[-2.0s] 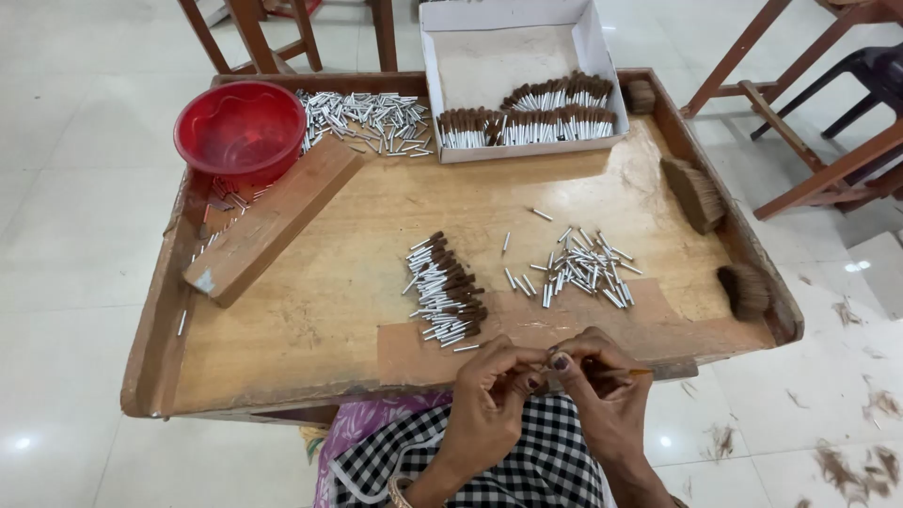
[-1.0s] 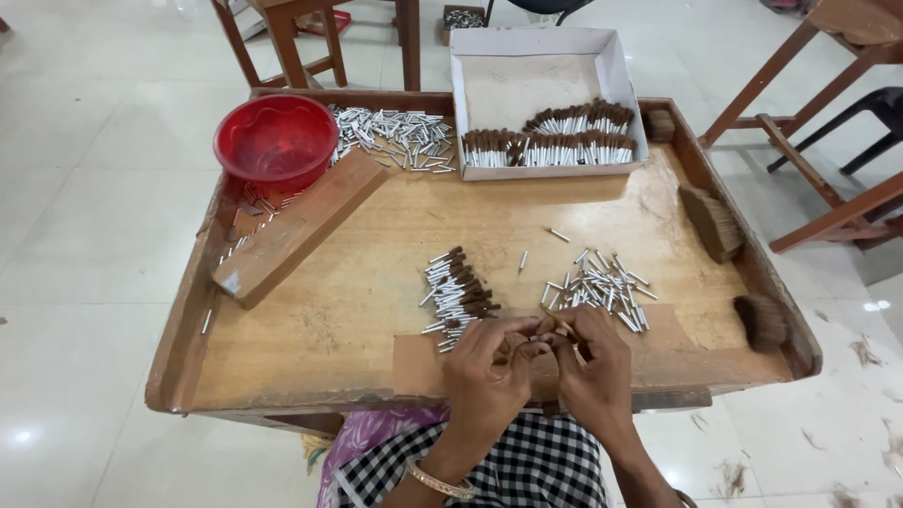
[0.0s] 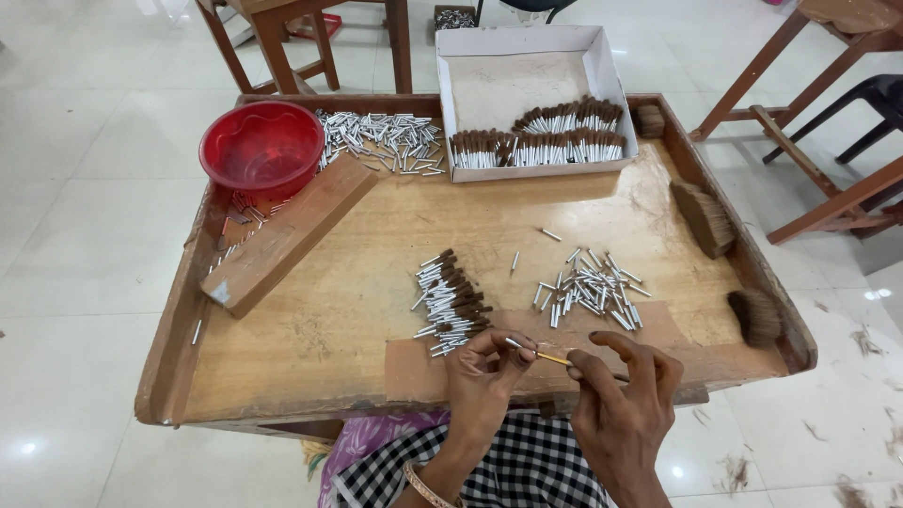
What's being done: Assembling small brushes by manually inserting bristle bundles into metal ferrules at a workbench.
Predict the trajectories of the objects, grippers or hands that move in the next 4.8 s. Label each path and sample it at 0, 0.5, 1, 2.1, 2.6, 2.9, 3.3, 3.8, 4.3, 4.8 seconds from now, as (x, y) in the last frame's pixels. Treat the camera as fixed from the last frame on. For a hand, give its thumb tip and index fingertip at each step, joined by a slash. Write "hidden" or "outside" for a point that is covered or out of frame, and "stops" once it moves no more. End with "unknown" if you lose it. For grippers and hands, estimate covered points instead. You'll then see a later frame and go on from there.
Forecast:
thin yellow stick tool: (556, 360) (594, 369) (632, 378) (557, 314) (568, 326) (561, 334) (554, 337) (546, 340) (538, 342) (554, 358)
metal ferrule with brown bristles: (519, 346) (550, 356) (559, 372) hidden hidden hidden hidden hidden hidden hidden
metal ferrule with brown bristles: hidden hidden hidden (548, 333) (529, 311) (534, 323) (562, 353) (546, 350) hidden hidden
left hand: (533, 349)/(531, 348) (541, 370)/(550, 354) (558, 385)/(564, 366) (542, 334)/(536, 312) (540, 313)/(537, 309) (544, 323)/(541, 321) (555, 362)/(561, 348) (555, 360)/(561, 357) (501, 354)/(512, 331) (528, 347)/(524, 345)
right hand: (588, 372)/(574, 357) (570, 363)/(568, 350) (572, 364)/(570, 362) (565, 331)/(557, 314) (591, 340)/(582, 323) (584, 344)/(575, 328) (573, 348)/(567, 339) (554, 365)/(558, 362) (555, 350)/(551, 334) (578, 369)/(570, 356)

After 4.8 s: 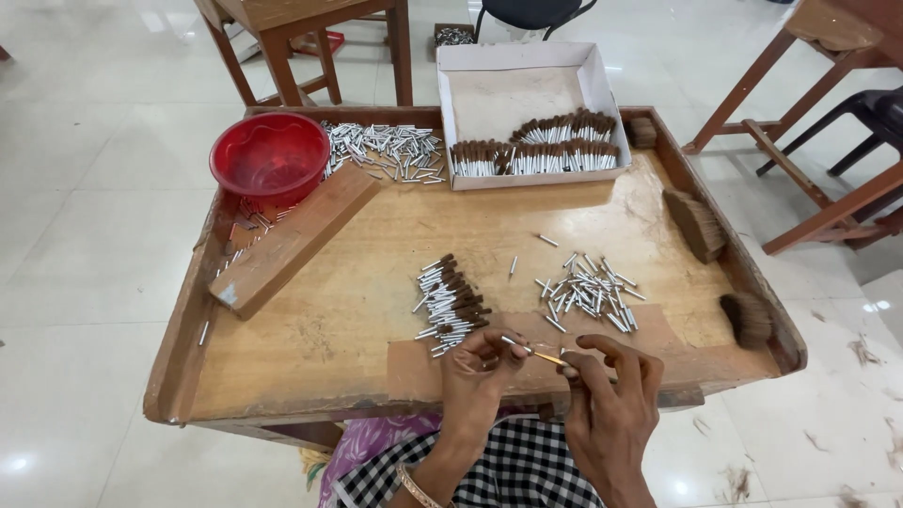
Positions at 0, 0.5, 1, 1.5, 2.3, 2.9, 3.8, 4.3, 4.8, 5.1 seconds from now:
thin yellow stick tool: (552, 360) (556, 355) (561, 350) (565, 346) (549, 367) (550, 344) (550, 314) (554, 354) (552, 364) (547, 348)
metal ferrule with brown bristles: (515, 344) (540, 353) (530, 354) (486, 359) hidden hidden hidden hidden hidden hidden
metal ferrule with brown bristles: hidden hidden hidden (562, 354) (517, 353) (545, 371) (481, 360) hidden hidden hidden
metal ferrule with brown bristles: hidden hidden hidden hidden (552, 320) (552, 320) (548, 328) (517, 341) (523, 354) (547, 360)
left hand: (526, 350)/(522, 348) (535, 365)/(537, 350) (540, 371)/(540, 365) (468, 348)/(475, 327) (528, 357)/(523, 355) (538, 380)/(544, 374) (459, 354)/(473, 325) (528, 347)/(525, 341) (531, 360)/(534, 351) (537, 368)/(543, 357)
right hand: (574, 371)/(566, 358) (564, 361)/(562, 350) (573, 363)/(561, 339) (561, 367)/(584, 352) (579, 380)/(567, 367) (560, 372)/(553, 355) (567, 331)/(566, 318) (574, 364)/(566, 353) (578, 377)/(566, 360) (562, 364)/(564, 341)

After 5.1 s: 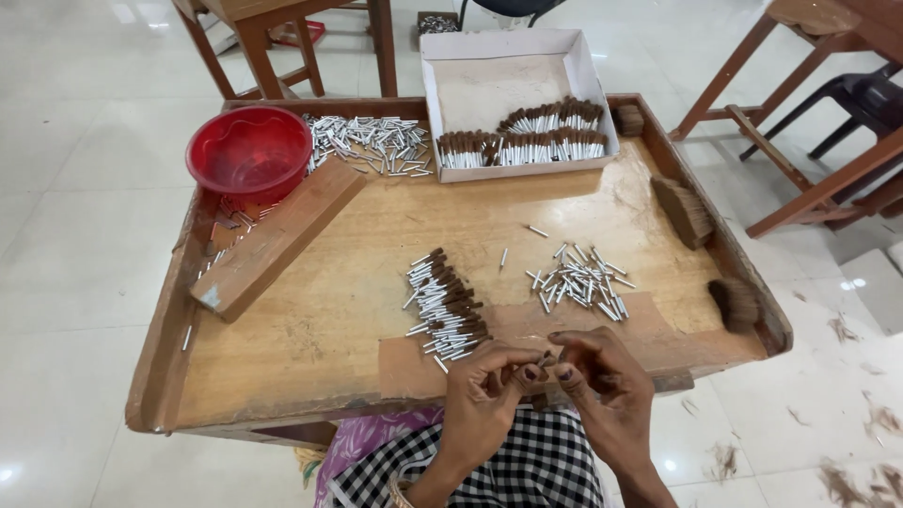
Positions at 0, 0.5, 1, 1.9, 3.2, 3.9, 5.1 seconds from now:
thin yellow stick tool: (544, 348) (536, 324) (529, 303) (551, 345) (536, 370) (561, 322) (533, 358)
metal ferrule with brown bristles: hidden hidden (535, 319) (519, 330) (501, 353) hidden hidden
metal ferrule with brown bristles: hidden hidden hidden hidden hidden (533, 340) (503, 340)
left hand: (535, 369)/(541, 357) (536, 369)/(543, 369) (468, 348)/(480, 324) (527, 334)/(524, 332) (511, 361)/(522, 359) (529, 342)/(533, 325) (514, 345)/(514, 342)
right hand: (560, 364)/(561, 341) (552, 379)/(549, 360) (555, 323)/(550, 304) (574, 360)/(566, 345) (549, 366)/(539, 357) (566, 345)/(570, 319) (554, 366)/(546, 352)

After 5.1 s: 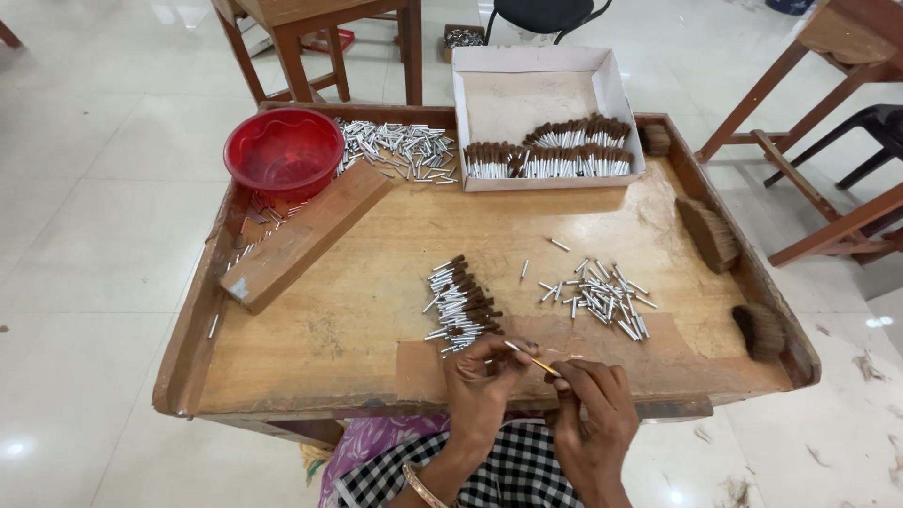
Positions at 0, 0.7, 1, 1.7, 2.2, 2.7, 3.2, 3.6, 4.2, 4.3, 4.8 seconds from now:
thin yellow stick tool: (546, 368) (559, 378) (583, 384) (641, 401) (640, 390) (640, 377) (622, 383) (576, 304) (563, 364) (561, 366) (558, 369)
metal ferrule with brown bristles: (516, 349) (529, 362) (550, 367) (566, 386) (550, 375) (550, 366) (554, 385) (492, 364) hidden hidden hidden
metal ferrule with brown bristles: hidden hidden hidden hidden hidden hidden hidden hidden (524, 349) (524, 352) (547, 367)
left hand: (527, 354)/(527, 351) (545, 368)/(542, 366) (540, 374)/(545, 363) (553, 402)/(569, 384) (548, 386)/(557, 384) (547, 385)/(548, 364) (551, 393)/(556, 388) (474, 343)/(480, 327) (531, 353)/(530, 351) (535, 355)/(532, 352) (530, 370)/(544, 353)
right hand: (566, 377)/(559, 363) (581, 393)/(569, 374) (582, 378)/(574, 368) (582, 377)/(576, 377) (551, 390)/(553, 392) (585, 380)/(571, 359) (562, 383)/(556, 377) (576, 315)/(587, 306) (588, 380)/(580, 365) (590, 381)/(579, 365) (561, 371)/(567, 361)

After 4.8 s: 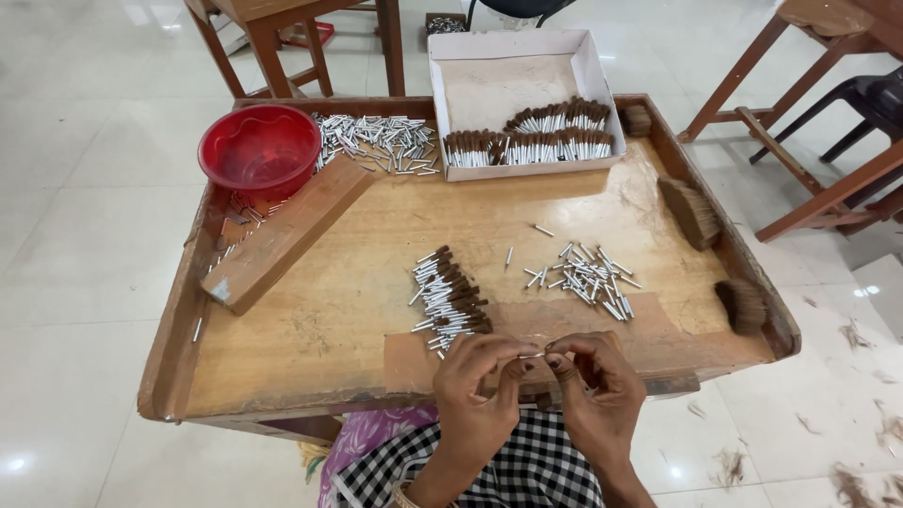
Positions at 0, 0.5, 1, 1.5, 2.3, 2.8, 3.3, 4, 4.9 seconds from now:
thin yellow stick tool: (545, 356) (542, 360) hidden hidden (528, 272) (562, 318) (565, 333) hidden hidden
metal ferrule with brown bristles: (533, 354) (508, 345) (531, 346) (529, 352) hidden hidden hidden hidden hidden
metal ferrule with brown bristles: hidden hidden hidden hidden (526, 279) (521, 314) (528, 329) (531, 330) (532, 354)
left hand: (516, 358)/(529, 340) (515, 344)/(511, 343) (520, 354)/(524, 342) (537, 369)/(543, 366) (477, 335)/(488, 315) (528, 316)/(528, 312) (526, 327)/(531, 322) (538, 350)/(534, 342) (536, 364)/(533, 349)
right hand: (548, 357)/(553, 348) (569, 373)/(559, 357) (561, 363)/(560, 352) (571, 361)/(552, 344) (541, 292)/(544, 282) (570, 334)/(574, 313) (573, 345)/(568, 334) (562, 350)/(547, 337) (540, 348)/(530, 332)

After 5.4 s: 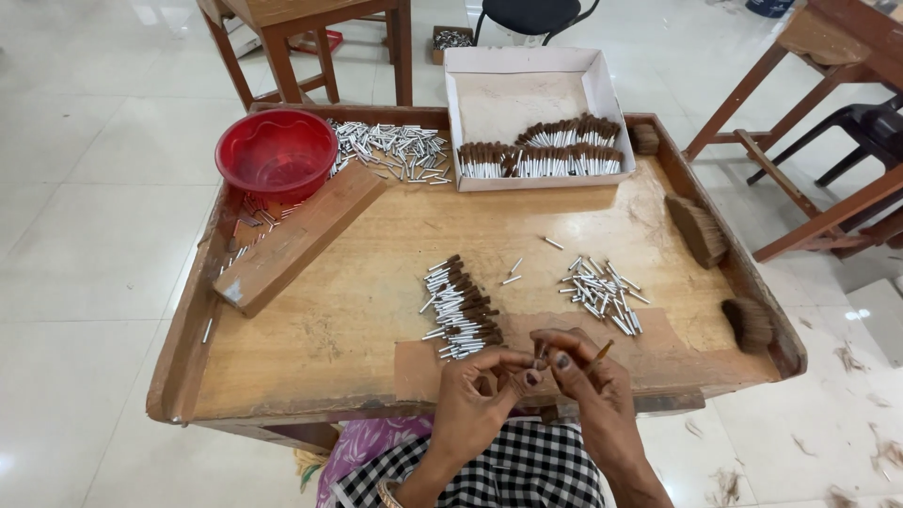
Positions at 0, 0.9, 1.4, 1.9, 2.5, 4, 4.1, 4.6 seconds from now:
thin yellow stick tool: (600, 353) (532, 339) (548, 352) hidden hidden hidden (544, 345) (543, 362)
metal ferrule with brown bristles: (511, 279) (512, 319) (512, 341) (548, 369) (531, 352) hidden hidden hidden
metal ferrule with brown bristles: (515, 265) (515, 265) (515, 265) (515, 265) (515, 265) (530, 347) (509, 344) (511, 353)
left hand: (531, 373)/(533, 363) (508, 340)/(517, 316) (524, 345)/(520, 344) (546, 375)/(549, 365) (538, 368)/(542, 363) (517, 345)/(522, 337) (519, 346)/(516, 335) (524, 358)/(523, 352)
right hand: (569, 350)/(543, 326) (555, 330)/(538, 315) (577, 365)/(565, 348) (564, 364)/(559, 348) (542, 370)/(541, 370) (551, 354)/(546, 327) (562, 360)/(555, 331) (569, 372)/(557, 357)

